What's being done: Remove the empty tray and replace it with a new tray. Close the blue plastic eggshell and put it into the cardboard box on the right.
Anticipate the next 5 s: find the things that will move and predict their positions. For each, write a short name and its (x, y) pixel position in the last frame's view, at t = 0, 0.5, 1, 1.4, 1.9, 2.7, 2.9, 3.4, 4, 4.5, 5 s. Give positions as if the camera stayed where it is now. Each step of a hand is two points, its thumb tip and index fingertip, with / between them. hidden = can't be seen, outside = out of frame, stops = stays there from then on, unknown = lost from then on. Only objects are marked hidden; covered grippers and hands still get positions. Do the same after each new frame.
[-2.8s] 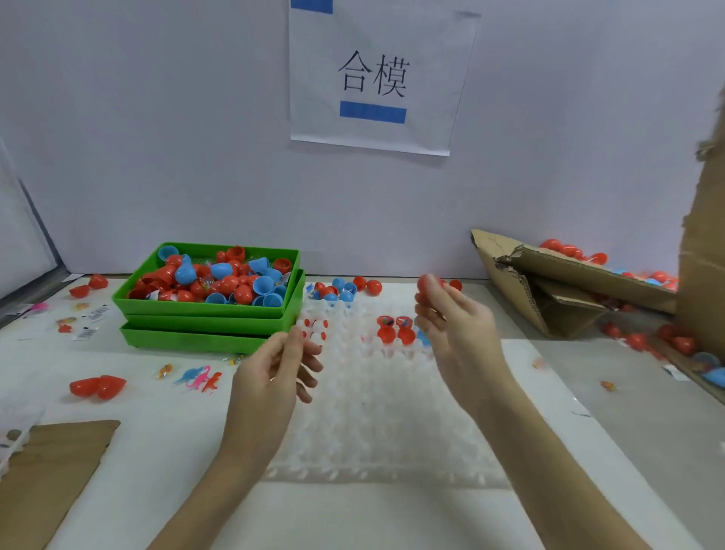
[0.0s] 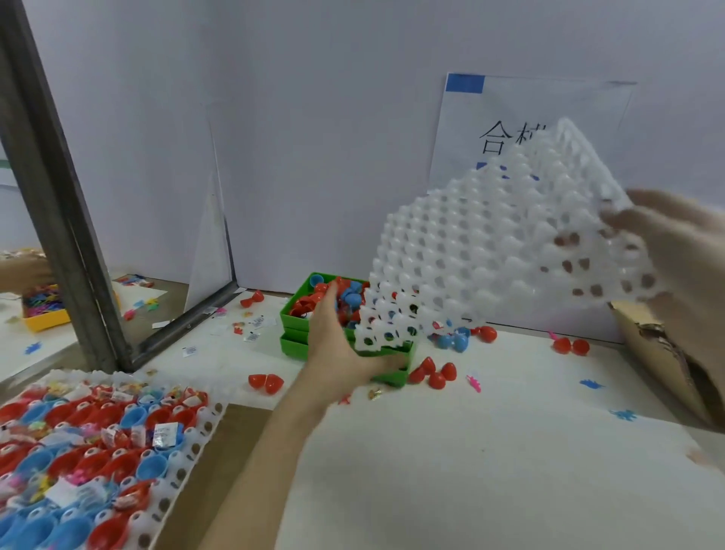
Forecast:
empty white egg tray: hidden (435, 323) (344, 287) (255, 294) (244, 328) stops
white tray filled with eggshells: (91, 465) (91, 465) (91, 465) (91, 465) (91, 465) (90, 486) (128, 479) (335, 491) (478, 513) (483, 497) (468, 446)
stacked green bins of eggshells: (334, 321) (344, 333) (402, 347) (403, 326) stops

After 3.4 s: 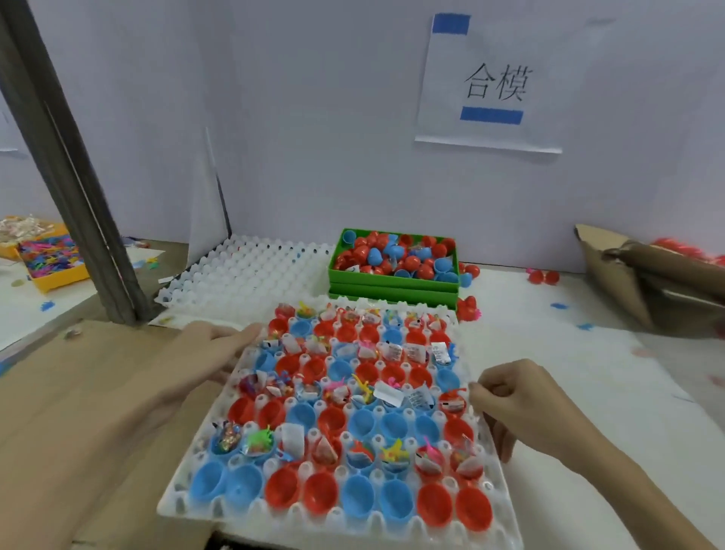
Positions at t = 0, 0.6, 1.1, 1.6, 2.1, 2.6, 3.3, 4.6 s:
white tray filled with eggshells: (351, 397) (470, 403) (475, 389) (462, 352) (480, 348) stops
blue plastic eggshell: (250, 465) (250, 465) (250, 465) (250, 465) (250, 465) (250, 465) (250, 465) (488, 311)
left hand: (266, 321)/(271, 352) (385, 343)/(396, 356) (387, 342)/(393, 348) (381, 305)/(388, 325) (360, 290)/(370, 292) (376, 306)/(383, 308) (413, 402)/(408, 378) (490, 318)/(477, 302)
right hand: (474, 392)/(491, 424) (583, 398)/(581, 419) (570, 380)/(570, 396) (549, 345)/(557, 365) (544, 307)/(536, 310) (522, 319)/(515, 316) (519, 318)/(508, 318) (502, 320)/(500, 298)

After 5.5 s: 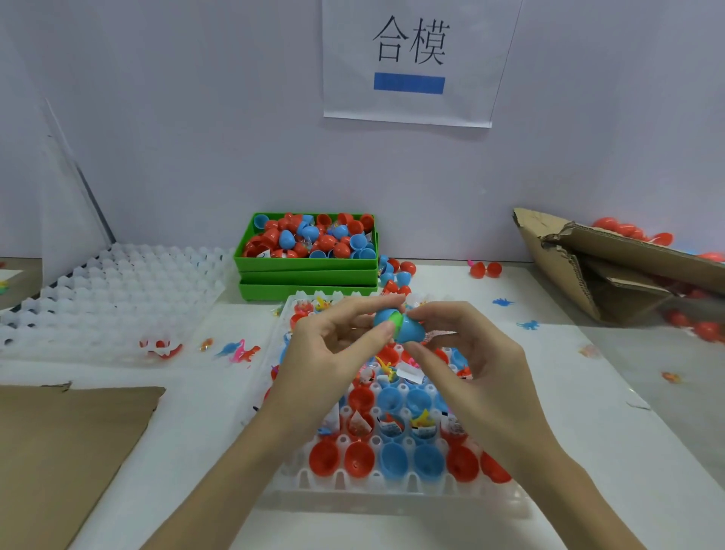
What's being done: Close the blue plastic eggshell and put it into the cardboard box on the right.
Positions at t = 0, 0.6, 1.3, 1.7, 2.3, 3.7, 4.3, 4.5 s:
blue plastic eggshell: (399, 327) (400, 326) (402, 325) (399, 328) (401, 326) (403, 335) (411, 334) (411, 336)
left hand: (390, 322)/(403, 294) (394, 321)/(404, 299) (396, 339)/(401, 306) (390, 339)/(393, 326) (394, 345)/(392, 301) (397, 356)/(391, 310) (394, 351)/(398, 313) (395, 351)/(399, 314)

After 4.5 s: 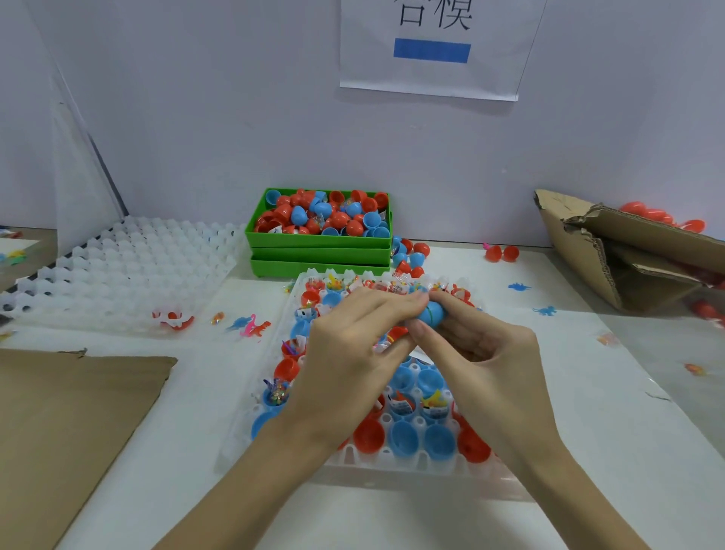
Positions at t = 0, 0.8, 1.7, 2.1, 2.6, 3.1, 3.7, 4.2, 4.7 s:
blue plastic eggshell: (426, 314) (429, 300) (429, 310) (438, 325) (428, 316) (431, 320) (421, 333) (454, 299) hidden
left hand: (409, 330)/(414, 291) (422, 325)/(418, 277) (425, 324)/(423, 282) (422, 339)/(430, 297) (445, 333)/(441, 289) (446, 332)/(437, 292) (422, 316)/(425, 321) (363, 276)/(389, 277) (316, 293)/(351, 303)
right hand: (417, 331)/(428, 284) (456, 302)/(437, 280) (425, 316)/(417, 291) (421, 327)/(412, 320) (434, 328)/(395, 295) (449, 315)/(389, 308) (395, 354)/(430, 333) (441, 310)/(448, 270) (555, 179)/(550, 179)

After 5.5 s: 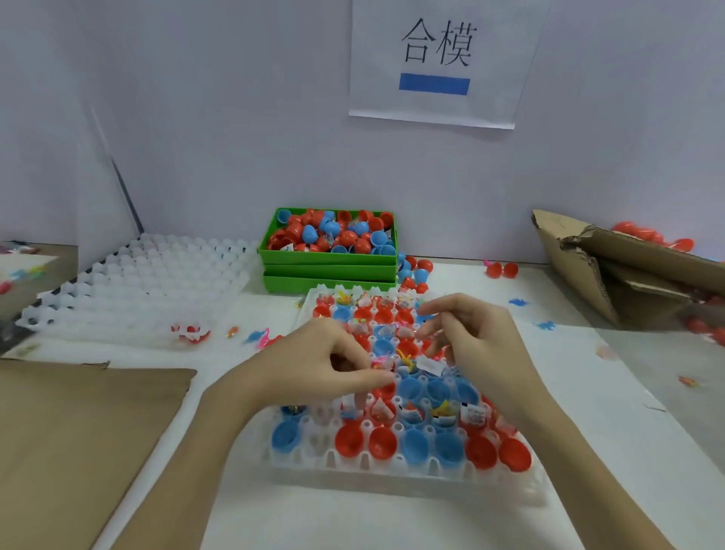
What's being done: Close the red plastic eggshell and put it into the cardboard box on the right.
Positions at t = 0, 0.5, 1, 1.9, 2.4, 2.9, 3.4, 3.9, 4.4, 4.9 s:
red plastic eggshell: (351, 424) (349, 424) (369, 375) (391, 305) (394, 312) (394, 307) stops
left hand: (394, 376)/(367, 402) (362, 462)/(356, 426) (378, 398)/(379, 367) (392, 310)/(391, 282) (385, 305)/(392, 289) (384, 308)/(387, 296) (402, 316)/(395, 274) (397, 315)/(392, 282) (404, 323)/(394, 282) (403, 325)/(386, 286)
right hand: (447, 314)/(419, 312) (424, 330)/(396, 336) (391, 341)/(364, 330) (395, 323)/(401, 292) (390, 328)/(398, 296) (397, 321)/(400, 280) (402, 318)/(402, 289) (404, 310)/(405, 280) (405, 312)/(408, 286) (411, 308)/(405, 286)

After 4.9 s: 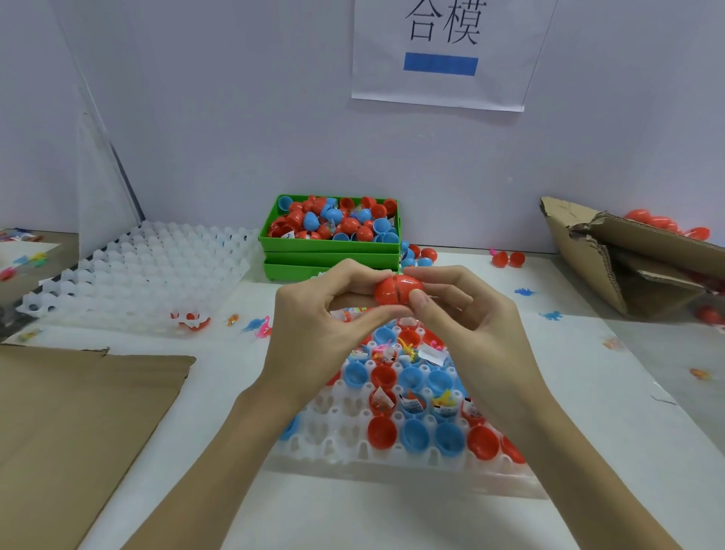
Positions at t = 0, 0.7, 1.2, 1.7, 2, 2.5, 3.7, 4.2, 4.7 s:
red plastic eggshell: (399, 291) (402, 300) (411, 310) (414, 305) (419, 303) (423, 310) (415, 290) (411, 308) (416, 313)
left hand: (404, 313)/(387, 272) (399, 317)/(394, 277) (403, 329)/(409, 295) (425, 321)/(420, 282) (424, 319)/(421, 275) (434, 329)/(426, 279) (389, 281)/(411, 263) (399, 291)/(416, 294) (406, 297)/(402, 287)
right hand: (413, 295)/(407, 272) (384, 316)/(400, 277) (399, 317)/(392, 301) (425, 306)/(384, 280) (430, 289)/(381, 283) (428, 299)/(379, 294) (403, 299)/(407, 271) (391, 323)/(405, 284) (397, 324)/(406, 272)

